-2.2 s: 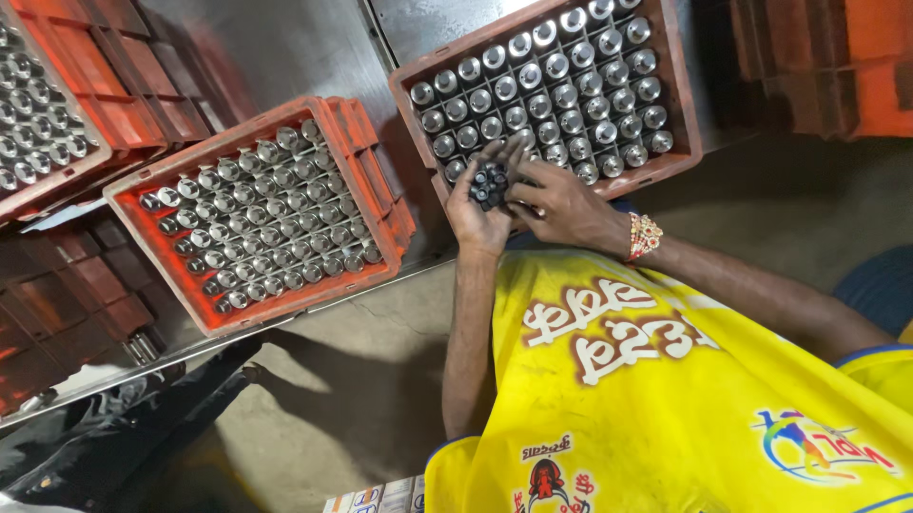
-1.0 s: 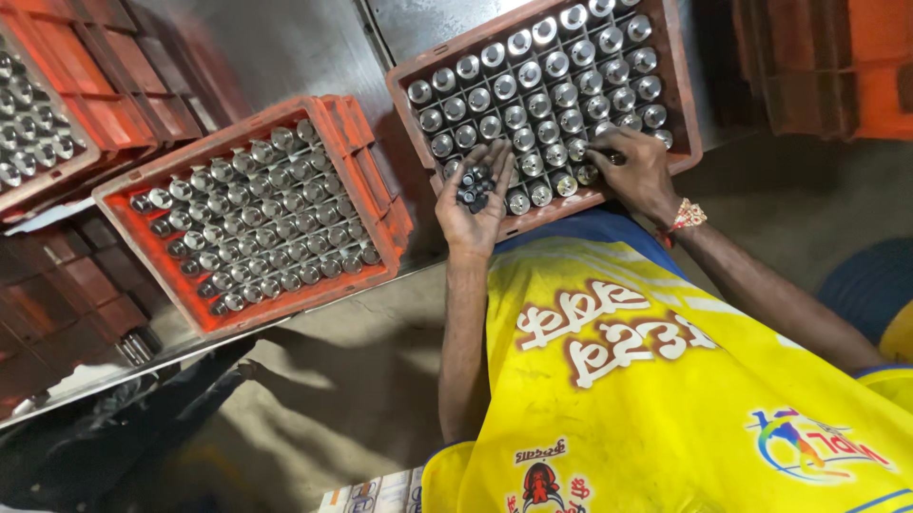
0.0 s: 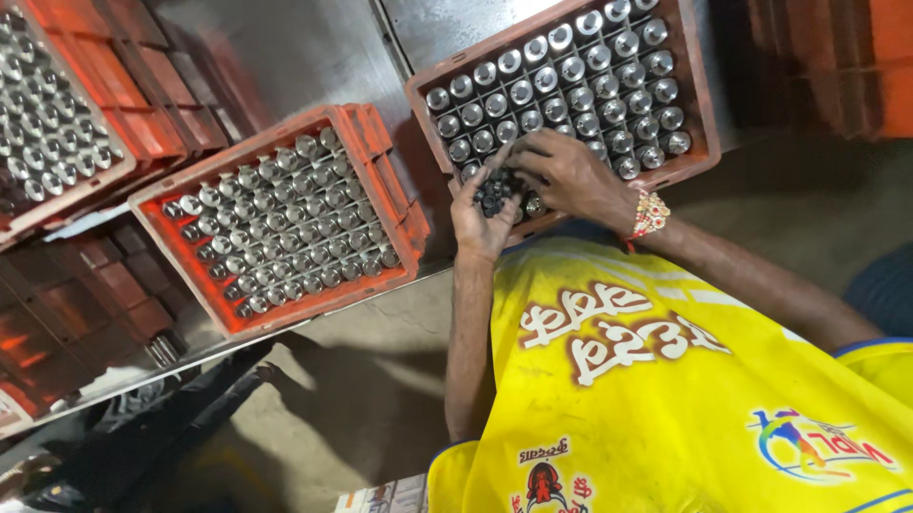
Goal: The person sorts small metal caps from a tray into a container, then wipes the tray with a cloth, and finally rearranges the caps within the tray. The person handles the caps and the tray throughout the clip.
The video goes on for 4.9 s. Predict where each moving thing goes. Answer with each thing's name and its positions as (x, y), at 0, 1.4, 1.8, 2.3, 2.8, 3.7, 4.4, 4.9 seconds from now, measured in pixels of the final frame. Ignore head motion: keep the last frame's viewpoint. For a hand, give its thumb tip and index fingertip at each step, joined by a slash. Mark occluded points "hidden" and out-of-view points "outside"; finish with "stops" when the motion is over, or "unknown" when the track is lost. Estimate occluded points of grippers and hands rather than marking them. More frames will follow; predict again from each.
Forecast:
handful of small black caps: (495, 192) (496, 183) (498, 186) (483, 183) (482, 183) (491, 180) (489, 200) (489, 211)
left hand: (480, 172)/(505, 150) (481, 164)/(513, 136) (482, 167)/(512, 142) (468, 165)/(493, 143) (466, 163)/(493, 142) (474, 162)/(497, 142) (476, 183)/(503, 158) (478, 180)/(492, 169)
right hand: (519, 180)/(508, 162) (521, 198)/(516, 181) (524, 211)/(520, 192) (581, 172)/(572, 159) (564, 186)/(554, 173) (551, 171)/(548, 160) (554, 151)/(546, 142) (495, 215)/(488, 202)

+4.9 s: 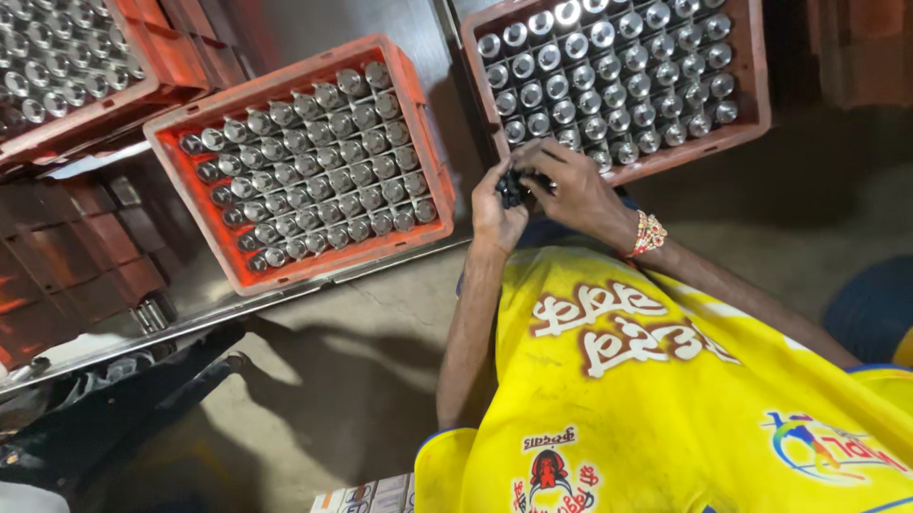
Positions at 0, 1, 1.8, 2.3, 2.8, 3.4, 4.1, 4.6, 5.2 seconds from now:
handful of small black caps: (511, 188) (498, 160) (491, 163) (501, 171) (505, 165) (477, 174) (489, 170) (478, 172) (473, 160)
left hand: (502, 153)/(517, 142) (485, 137)/(512, 119) (476, 140)/(503, 119) (483, 138)/(501, 128) (491, 138)/(521, 118) (459, 153)/(485, 128) (472, 145)/(498, 117) (459, 152)/(484, 124) (453, 140)/(478, 109)
right hand: (527, 182)/(523, 166) (562, 154)/(557, 133) (570, 156)/(554, 139) (524, 156)/(514, 133) (533, 150)/(535, 132) (552, 154)/(537, 139) (517, 164)/(516, 148) (535, 148)/(516, 141) (532, 144)/(512, 122)

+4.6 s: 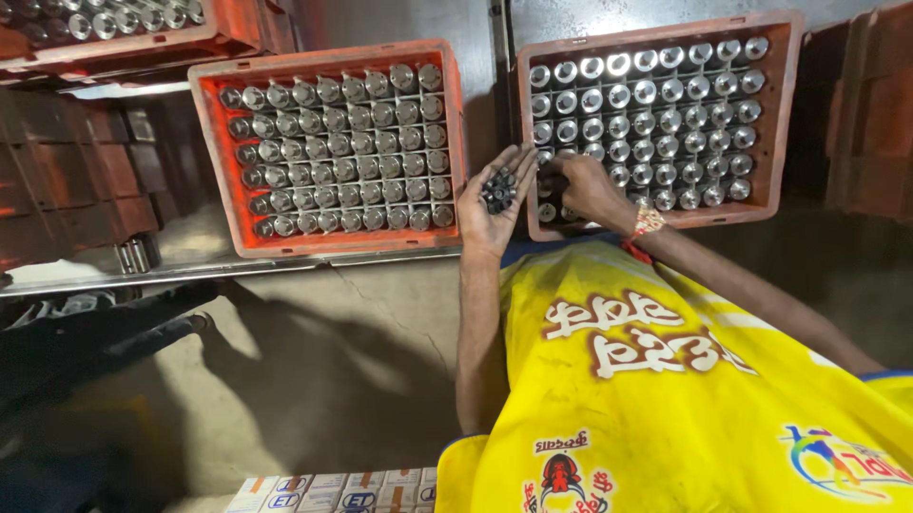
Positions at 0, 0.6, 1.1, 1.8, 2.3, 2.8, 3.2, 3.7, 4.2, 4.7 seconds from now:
handful of small black caps: (498, 191) (497, 179) (510, 191) (504, 194) (489, 198) (474, 188) (467, 180) (475, 152) (500, 183) (496, 200)
left hand: (485, 168)/(515, 147) (482, 155)/(512, 132) (498, 168)/(531, 145) (493, 172)/(526, 152) (476, 175)/(503, 159) (464, 166)/(489, 152) (458, 158)/(480, 138) (487, 110)/(503, 93) (481, 161)/(494, 153) (479, 180)/(500, 171)
right hand: (557, 181)/(541, 170) (555, 176)/(542, 151) (534, 210)/(533, 192) (551, 207)/(549, 184) (549, 210)/(541, 200) (525, 198)/(530, 188) (513, 181)/(519, 168) (495, 191)/(490, 184) (540, 202)/(535, 185) (565, 208)/(547, 201)

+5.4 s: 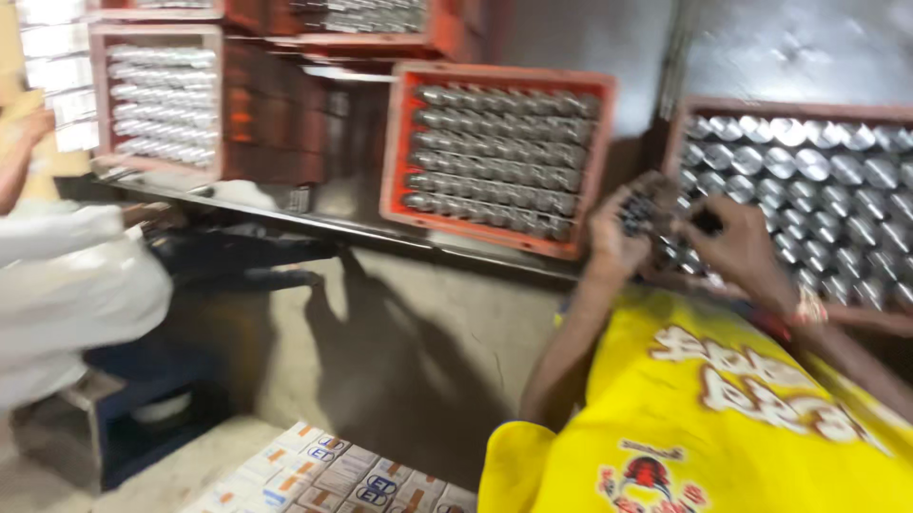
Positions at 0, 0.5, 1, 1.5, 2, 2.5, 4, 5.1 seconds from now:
handful of small black caps: (635, 214) (613, 223) (637, 231) (639, 221) (653, 243) (655, 244) (667, 261) (668, 257)
left hand: (629, 177)/(656, 163) (596, 205)/(621, 193) (629, 209)/(657, 203) (630, 198)/(663, 190) (648, 218)/(670, 213) (654, 218)/(693, 219) (670, 235)/(709, 237) (674, 227)/(710, 226)
right hand: (666, 227)/(675, 217) (686, 260)/(690, 247) (727, 283)/(732, 274) (724, 264)/(727, 258) (682, 237)/(681, 227) (742, 264)/(753, 254) (739, 275)/(746, 257) (687, 282)/(702, 262)

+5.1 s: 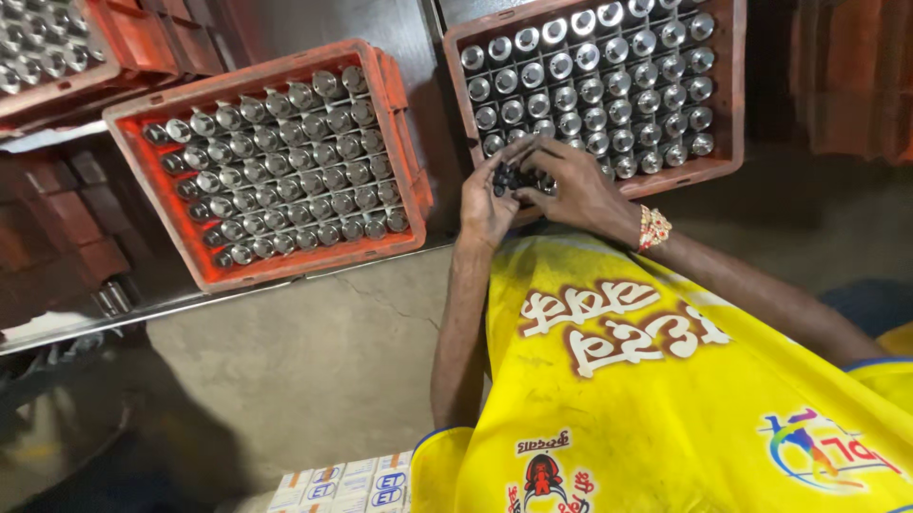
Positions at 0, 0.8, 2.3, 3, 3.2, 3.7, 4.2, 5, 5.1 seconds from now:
handful of small black caps: (505, 178) (515, 177) (513, 183) (513, 178) (517, 183) (530, 193) (520, 190) (531, 170) (535, 175)
left hand: (497, 148)/(527, 133) (508, 152)/(539, 147) (511, 156)/(543, 144) (508, 149)/(543, 140) (506, 150)/(546, 146) (523, 157)/(545, 153) (519, 155)/(557, 155) (524, 129)/(550, 126) (532, 135)/(567, 126)
right hand: (526, 199)/(530, 175) (630, 175)/(638, 166) (659, 169)/(667, 162) (648, 152)/(649, 143) (568, 159)/(563, 151) (561, 185)/(555, 166) (677, 156)/(679, 146) (549, 184)/(545, 161) (555, 181)/(550, 163)

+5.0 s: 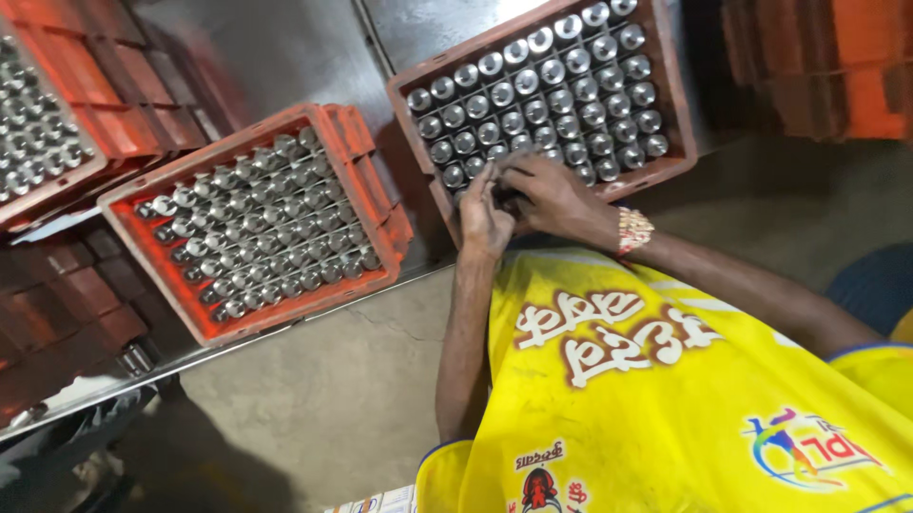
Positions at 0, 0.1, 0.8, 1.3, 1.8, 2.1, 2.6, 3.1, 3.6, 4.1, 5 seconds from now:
handful of small black caps: (499, 192) (502, 197) (485, 198) (475, 202) (500, 156) hidden hidden hidden hidden hidden hidden
white cylindrical plastic tool: hidden hidden hidden hidden hidden outside outside outside outside (521, 98) (434, 65)
left hand: (485, 155)/(510, 148) (492, 160)/(524, 147) (477, 172)/(501, 166) (469, 176)/(493, 171) (487, 129)/(512, 121) (530, 113)/(525, 73) (354, 234)/(333, 238) (363, 200)/(335, 196) (402, 218)/(370, 209) (504, 313)/(484, 289) (498, 346)/(467, 314)
right hand: (512, 205)/(503, 185) (518, 201)/(510, 186) (654, 155)/(646, 147) (650, 166)/(640, 140) (557, 110)/(546, 109) outside outside outside outside (519, 60)/(500, 72) (414, 67)/(414, 44)

